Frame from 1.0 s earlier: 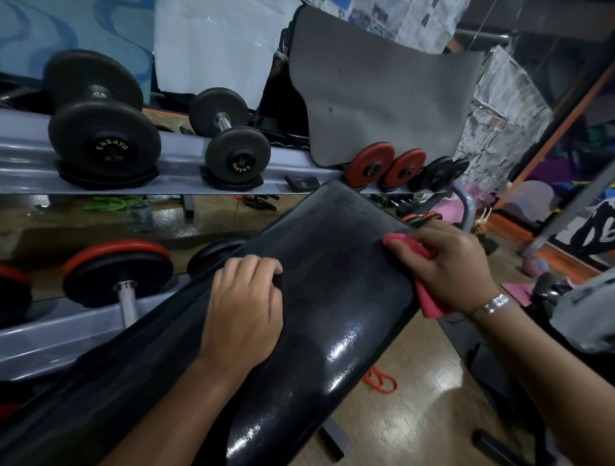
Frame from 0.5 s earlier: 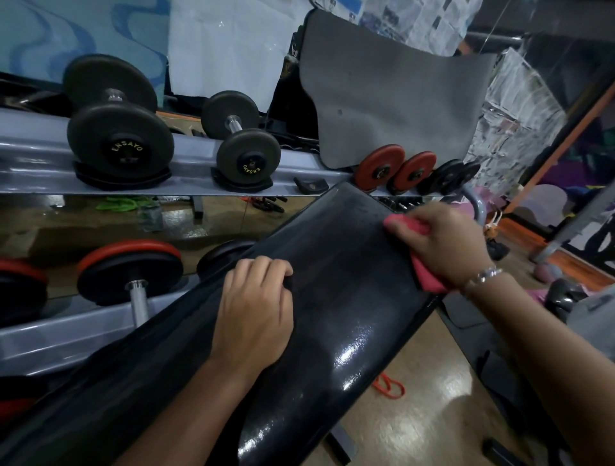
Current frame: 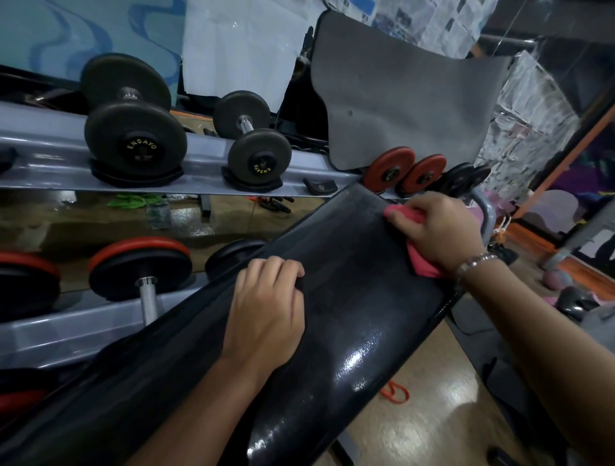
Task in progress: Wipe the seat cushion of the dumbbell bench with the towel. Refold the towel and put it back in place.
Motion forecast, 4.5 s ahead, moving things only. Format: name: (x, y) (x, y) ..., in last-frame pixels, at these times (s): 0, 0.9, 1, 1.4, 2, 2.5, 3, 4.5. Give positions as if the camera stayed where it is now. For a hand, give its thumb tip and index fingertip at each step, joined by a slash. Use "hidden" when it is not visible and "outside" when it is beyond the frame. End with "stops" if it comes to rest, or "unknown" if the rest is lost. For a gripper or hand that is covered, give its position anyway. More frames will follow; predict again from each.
pink towel: (414, 242) (384, 233) (381, 217) (371, 216) (346, 212) (280, 284) (108, 413) outside
left hand: (287, 289)/(298, 279) (287, 289)/(298, 279) (288, 289)/(299, 279) (288, 288)/(299, 279) (283, 285)/(294, 279) (189, 272)/(202, 265) (13, 387)/(26, 389) outside
right hand: (388, 210)/(403, 218) (354, 208)/(365, 209) (361, 186)/(371, 189) (347, 191)/(357, 190) (331, 183)/(342, 186) (265, 262)/(280, 255) (68, 372)/(57, 367) outside

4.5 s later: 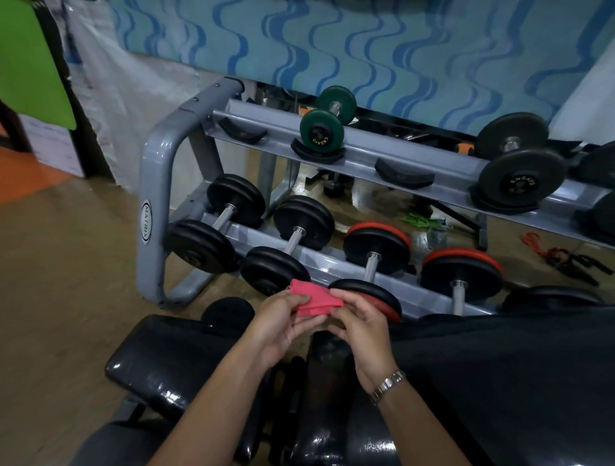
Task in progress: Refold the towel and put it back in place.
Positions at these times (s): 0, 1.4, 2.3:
pink towel: (314, 298) (307, 318) (238, 307)
left hand: (310, 299)/(317, 294) (296, 297)/(294, 293) (221, 287)/(226, 291)
right hand: (334, 309)/(329, 293) (291, 315)/(294, 293) (257, 304)/(247, 303)

